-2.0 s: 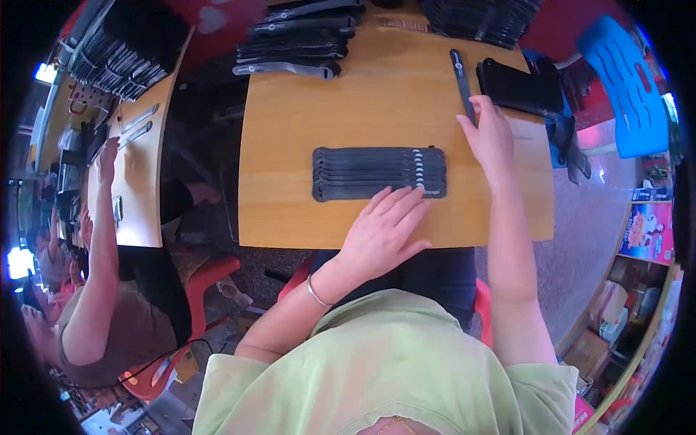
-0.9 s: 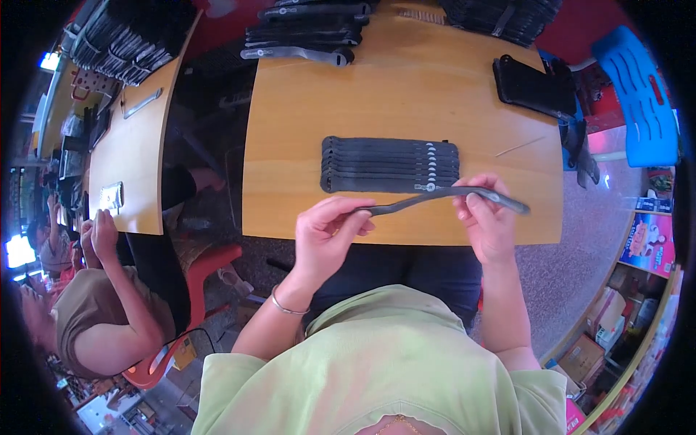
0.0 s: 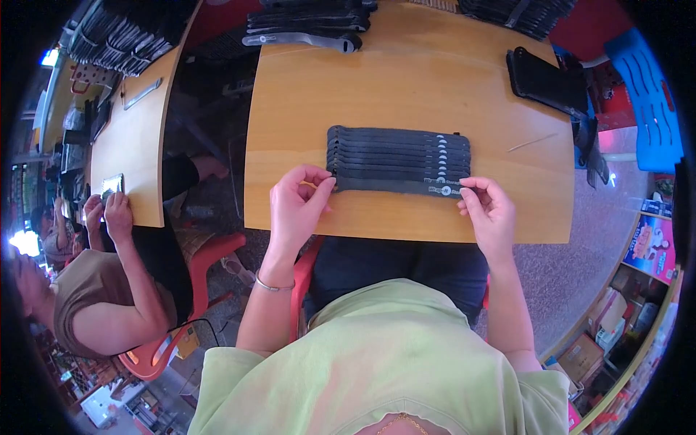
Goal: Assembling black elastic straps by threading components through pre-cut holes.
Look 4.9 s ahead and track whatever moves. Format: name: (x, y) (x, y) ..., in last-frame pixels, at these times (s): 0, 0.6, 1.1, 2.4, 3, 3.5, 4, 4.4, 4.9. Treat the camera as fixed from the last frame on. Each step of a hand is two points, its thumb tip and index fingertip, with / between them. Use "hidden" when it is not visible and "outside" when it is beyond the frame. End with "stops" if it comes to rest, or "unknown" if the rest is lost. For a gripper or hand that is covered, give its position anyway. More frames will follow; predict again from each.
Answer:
left hand: (332, 178)/(330, 177) (332, 173)/(329, 173) (331, 175)/(327, 175) (331, 175)/(327, 174) (330, 174)/(326, 174) (331, 174)/(327, 174) (331, 174)/(327, 173) (332, 174)/(328, 174) (392, 151)/(386, 113)

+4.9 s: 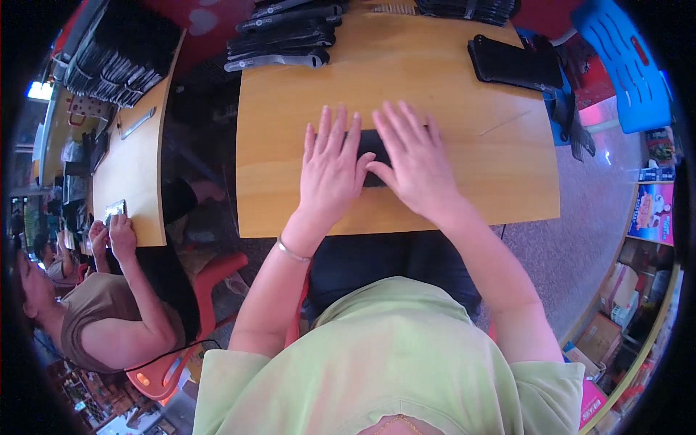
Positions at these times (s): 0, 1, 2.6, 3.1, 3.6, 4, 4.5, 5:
small brown rectangular block: (394, 9) (394, 9) (394, 9) (394, 9) (394, 9) (394, 9) (387, 9) (407, 78)
right hand: (381, 157)/(389, 114) (361, 186)/(370, 132) (466, 150)/(452, 143) (467, 154)/(451, 151) (463, 161)/(453, 161) (460, 153)/(453, 147) (393, 13)/(393, 0) (412, 84)/(404, 53)

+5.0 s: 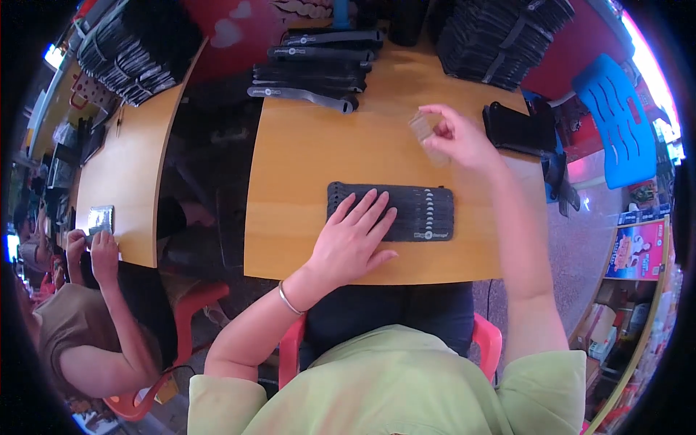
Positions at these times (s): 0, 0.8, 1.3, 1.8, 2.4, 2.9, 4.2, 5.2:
small brown rectangular block: (428, 138) (400, 213) (400, 212) (400, 211) (322, 234) (318, 222) hidden (302, 195)
left hand: (391, 247)/(395, 207) (381, 230)/(383, 215) (379, 230)/(383, 214) (372, 225)/(376, 214) (302, 235)/(304, 218) (326, 251)/(323, 224) unknown
right hand: (430, 143)/(426, 112) (406, 215)/(404, 186) (403, 226)/(405, 189) (402, 226)/(404, 188) (329, 221)/(325, 205) (359, 230)/(353, 212) unknown

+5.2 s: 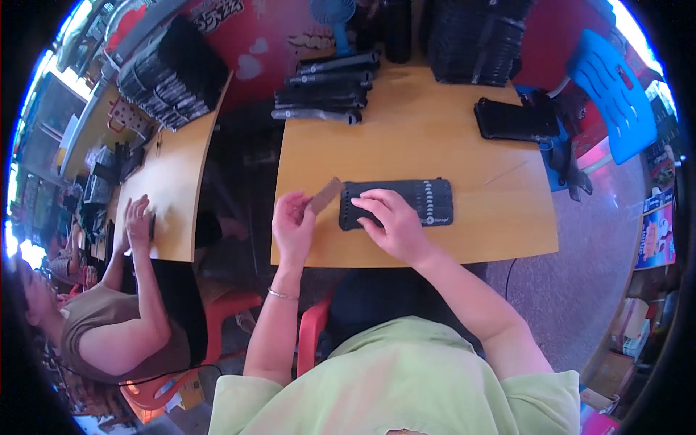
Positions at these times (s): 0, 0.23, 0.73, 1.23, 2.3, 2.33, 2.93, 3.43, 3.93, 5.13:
sheet of overlapping black straps: (400, 202) (400, 202) (400, 202) (395, 203) (372, 217) (365, 216) (473, 167) (517, 110) (516, 118) (512, 121)
small brown rectangular block: (324, 196) (359, 211) (425, 91) stops
left hand: (314, 203)/(310, 193) (349, 210)/(345, 196) (360, 208)/(346, 188) (358, 206)/(347, 190) (352, 203)/(337, 183) (350, 205)/(337, 184) (422, 152)/(427, 149) (489, 96)/(490, 103) (487, 105)/(488, 111) (485, 112)/(478, 98)
right hand: (366, 217)/(362, 197) (371, 202)/(370, 182) (444, 150)/(448, 141) (447, 175)/(454, 167) (399, 216)/(393, 194) (397, 230)/(389, 211) (524, 172)/(523, 150) (548, 107)/(548, 100) (546, 115)/(547, 107) (539, 120)/(544, 111)

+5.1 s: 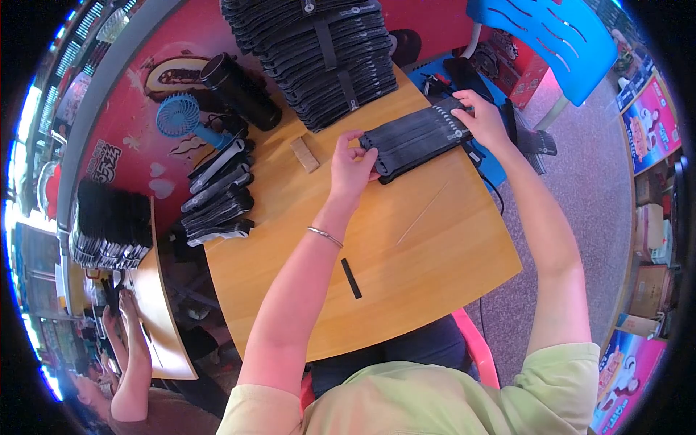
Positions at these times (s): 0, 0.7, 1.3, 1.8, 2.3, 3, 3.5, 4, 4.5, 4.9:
left hand: (379, 146)/(366, 131) (380, 149)/(368, 135) (381, 154)/(368, 139) (340, 161)/(328, 149) (256, 235)/(246, 219) (253, 236)/(243, 221) (251, 236)/(242, 224) (248, 244)/(240, 228) (254, 243)/(247, 231) (251, 244)/(242, 235)
right hand: (456, 110)/(460, 93) (457, 110)/(458, 94) (455, 112)/(450, 95) (479, 103)/(481, 81) (367, 242)/(356, 224) (401, 178)/(392, 140) (267, 241)/(230, 206) (260, 235)/(229, 211) (264, 234)/(232, 213) (264, 228)/(234, 213)

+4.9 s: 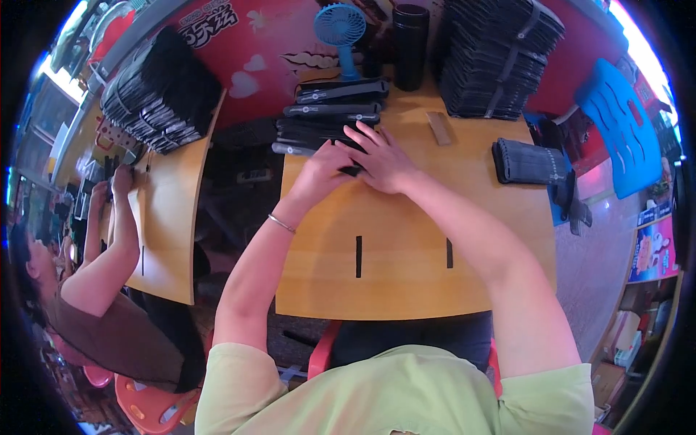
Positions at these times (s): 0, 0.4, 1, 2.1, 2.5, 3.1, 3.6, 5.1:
narrow bundle of black straps: (313, 153) (244, 137) (193, 251) (391, 256) (441, 279) (407, 270) (386, 264) (338, 274)
thin wooden stick: (512, 231) (512, 231) (512, 231) (512, 231) (515, 234) (519, 238) (522, 242) (435, 304)
left hand: (352, 175)/(350, 162) (223, 126)/(219, 122) (180, 237)/(163, 223) (338, 302)/(355, 302) (382, 320)/(386, 321) (378, 318)/(403, 306) (384, 315)/(401, 298) (379, 304)/(382, 280)

